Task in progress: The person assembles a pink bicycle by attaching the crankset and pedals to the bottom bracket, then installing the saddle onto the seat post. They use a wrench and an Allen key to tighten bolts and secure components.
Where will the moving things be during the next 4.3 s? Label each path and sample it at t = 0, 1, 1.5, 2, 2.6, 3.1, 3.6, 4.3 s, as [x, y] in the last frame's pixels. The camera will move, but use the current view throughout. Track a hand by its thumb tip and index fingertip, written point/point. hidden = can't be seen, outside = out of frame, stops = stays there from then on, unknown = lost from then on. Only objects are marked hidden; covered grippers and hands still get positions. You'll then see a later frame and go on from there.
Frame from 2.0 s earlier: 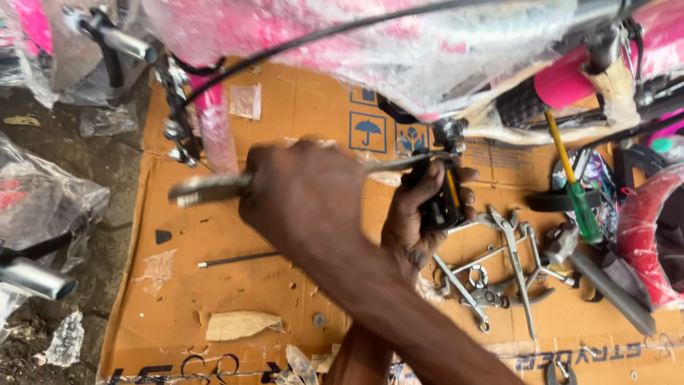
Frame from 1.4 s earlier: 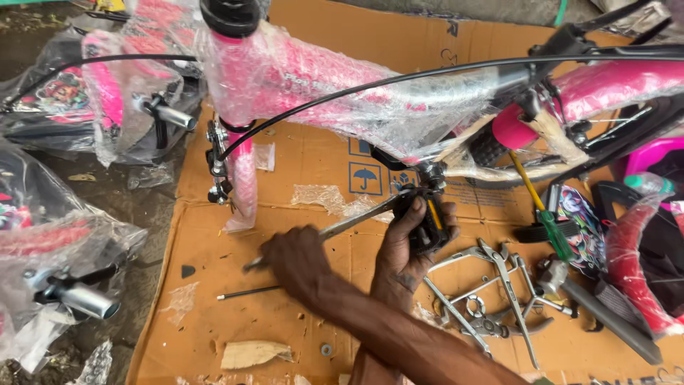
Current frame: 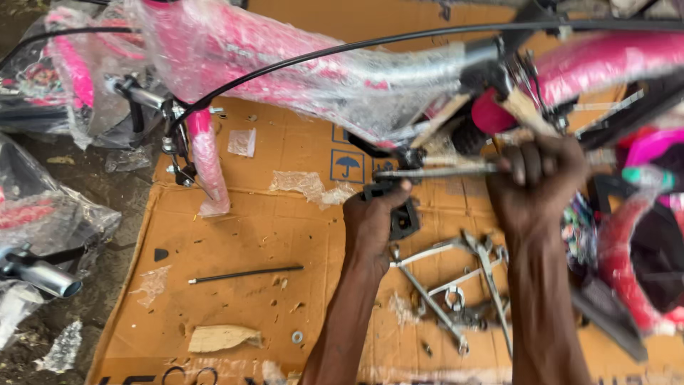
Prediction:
long flat pedal wrench: [494, 168] [298, 206] [314, 214] [465, 142] [487, 178] [492, 182] [474, 149] [464, 134]
black pedal with crank: [393, 211] [410, 211] [402, 210] [395, 211] [402, 210] [400, 221] [394, 218] [409, 215]
left hand: [413, 184]/[415, 193] [390, 187]/[411, 181] [390, 188]/[409, 185] [410, 189]/[404, 187] [417, 183]/[415, 189] [417, 189]/[415, 195] [412, 189]/[413, 190] [408, 181]/[410, 183]
right hand: [549, 137]/[561, 169] [238, 211]/[245, 213] [246, 230]/[250, 232] [521, 75]/[513, 100] [556, 145]/[557, 169] [556, 151]/[566, 178] [515, 105]/[542, 133] [471, 92]/[497, 115]

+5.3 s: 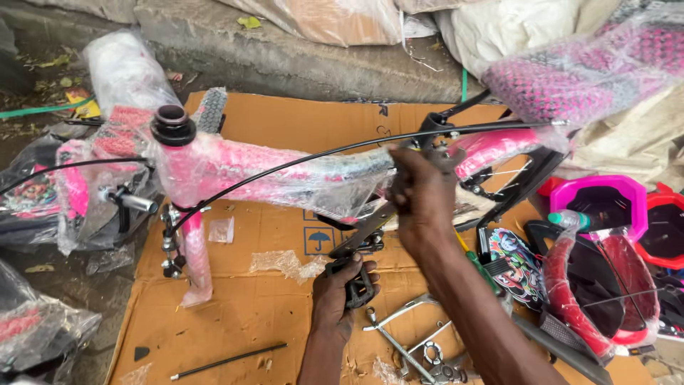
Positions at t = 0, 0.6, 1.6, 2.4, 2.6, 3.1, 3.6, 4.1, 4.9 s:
long flat pedal wrench: [383, 214] [427, 243] [432, 350] [435, 282] stops
black pedal with crank: [354, 282] [353, 283] [357, 283] [387, 265] stops
wrapped pink saddle with backrest: [83, 198] [83, 198] [83, 198] [83, 198] [83, 198] [85, 166] outside outside outside
yellow and green screwdriver: [476, 262] [476, 262] [476, 262] [442, 337] [419, 341] hidden hidden hidden hidden
left hand: [358, 258]/[361, 257] [358, 257]/[360, 259] [366, 260]/[365, 265] [230, 262]/[216, 258] [98, 210]/[85, 211] [114, 173]/[57, 175] [25, 83]/[37, 94] outside outside
right hand: [396, 152]/[406, 164] [475, 207]/[474, 228] [411, 290]/[437, 250] [479, 334]/[481, 320] [452, 334]/[454, 317] [424, 323]/[430, 317] [431, 289]/[435, 284] [577, 125]/[567, 116] outside

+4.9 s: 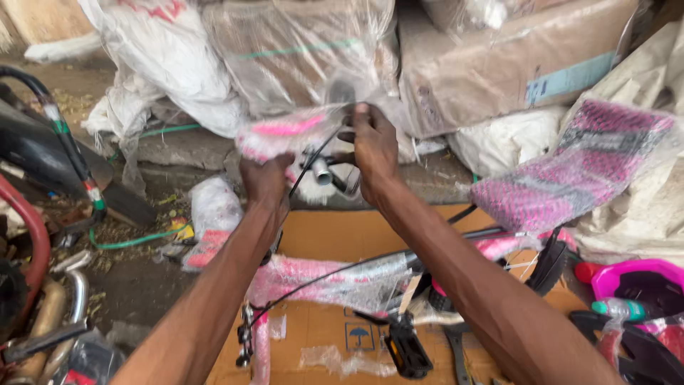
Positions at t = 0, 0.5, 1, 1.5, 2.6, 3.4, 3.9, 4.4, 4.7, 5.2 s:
wrapped pink saddle with backrest: [299, 139] [318, 154] [439, 153] [447, 171] [456, 193] [463, 200] [473, 205] stops
left hand: [293, 155]/[274, 135] [304, 160]/[285, 164] [218, 172]/[145, 143] [383, 309]/[388, 296] [438, 212]/[401, 180] [444, 200]/[410, 181] [466, 183]/[417, 185] [464, 180]/[407, 187] [463, 182]/[405, 197] [458, 184]/[404, 201]
right hand: [360, 109]/[354, 118] [385, 139]/[359, 153] [506, 116]/[513, 121] [521, 143]/[518, 157] [515, 191]/[512, 191] [520, 192]/[518, 201] [534, 200]/[550, 186] outside outside [514, 350]/[495, 342]

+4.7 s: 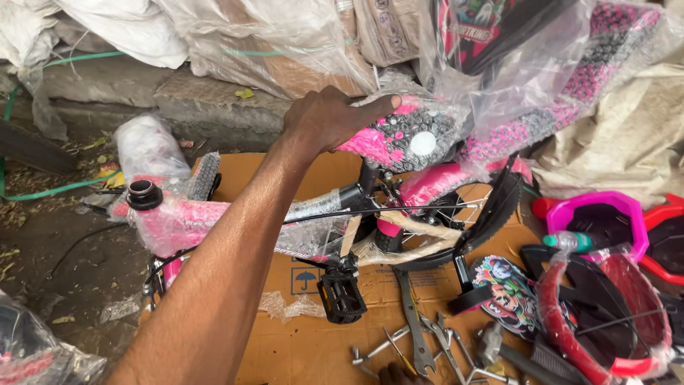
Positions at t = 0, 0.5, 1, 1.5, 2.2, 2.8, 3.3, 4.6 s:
black pedal with crank: [341, 297] [341, 297] [332, 294] [336, 281] [313, 332] [308, 317] stops
wrapped pink saddle with backrest: [398, 136] [397, 137] [390, 133] [400, 129] [398, 136] [408, 118] [405, 125] [398, 131]
silver socket wrench: hidden [435, 269] [340, 263] [332, 282] [362, 257] [388, 235] [389, 232] [422, 276]
yellow and green screwdriver: [408, 364] [405, 362] [400, 360] [393, 358] stops
left hand: [396, 107]/[337, 129] [389, 109]/[337, 135] [379, 99]/[369, 92] [384, 104]/[358, 109] [381, 107]/[358, 108] [408, 136]/[366, 99] [404, 139]/[370, 94] [395, 128]/[373, 91]
right hand: [385, 373]/[388, 371] [434, 291]/[421, 283] [332, 257]/[345, 253] [315, 292]/[357, 284] [297, 340]/[329, 309] [390, 201]/[385, 208] [382, 192]/[385, 193] [413, 271]/[409, 274]

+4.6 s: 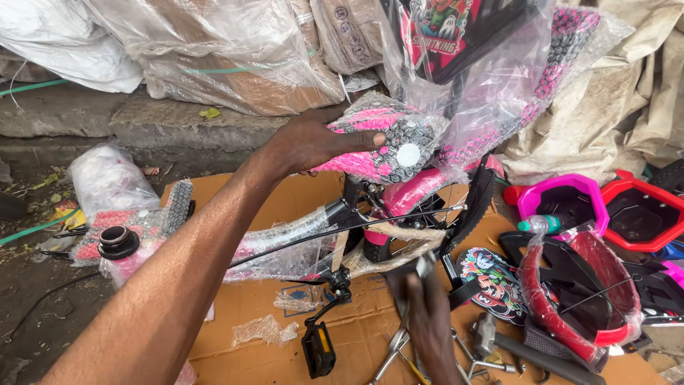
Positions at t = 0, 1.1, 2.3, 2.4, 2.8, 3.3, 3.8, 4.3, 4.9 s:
silver socket wrench: [419, 280] [377, 212] [375, 242] [387, 244] [363, 242] [372, 245] [319, 199] [384, 219] [320, 200]
right hand: [410, 277]/[406, 279] [374, 200]/[376, 199] [378, 202]/[369, 210] [379, 202]/[374, 205] [375, 200]/[369, 198] [381, 206]/[369, 214] [376, 192]/[375, 194] [382, 196]/[378, 202] [378, 193]/[375, 191]

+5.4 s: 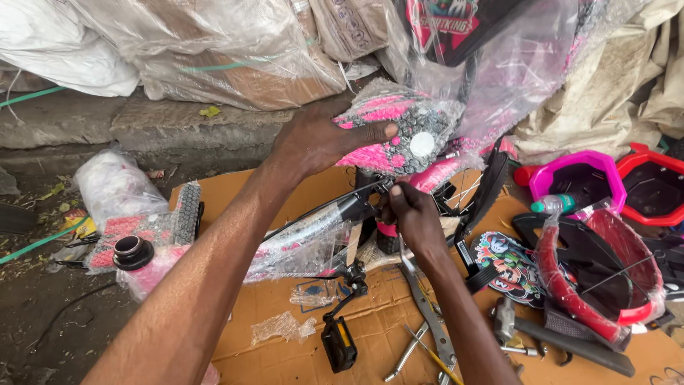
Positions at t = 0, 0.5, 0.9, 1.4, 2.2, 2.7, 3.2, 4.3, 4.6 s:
wrapped pink saddle with backrest: [394, 134] [394, 136] [394, 137] [393, 135] [390, 135] [393, 134] [376, 134] stops
silver socket wrench: [400, 230] [350, 210] [395, 209] [343, 216] [353, 259] [391, 241] [387, 234] [393, 224] [387, 236]
left hand: [390, 137]/[349, 97] [390, 137]/[354, 95] [389, 138]/[347, 100] [391, 137]/[349, 96] [389, 134]/[356, 89] [390, 133]/[353, 88] [348, 189]/[341, 174] [392, 186]/[384, 158] [391, 183]/[380, 159]
right hand: [398, 187]/[389, 205] [400, 189]/[390, 195] [396, 187]/[388, 205] [391, 188]/[389, 187] [366, 233]/[348, 242] [401, 192]/[381, 209] [391, 203]/[378, 227] [399, 224]/[386, 238] [395, 227]/[379, 246]

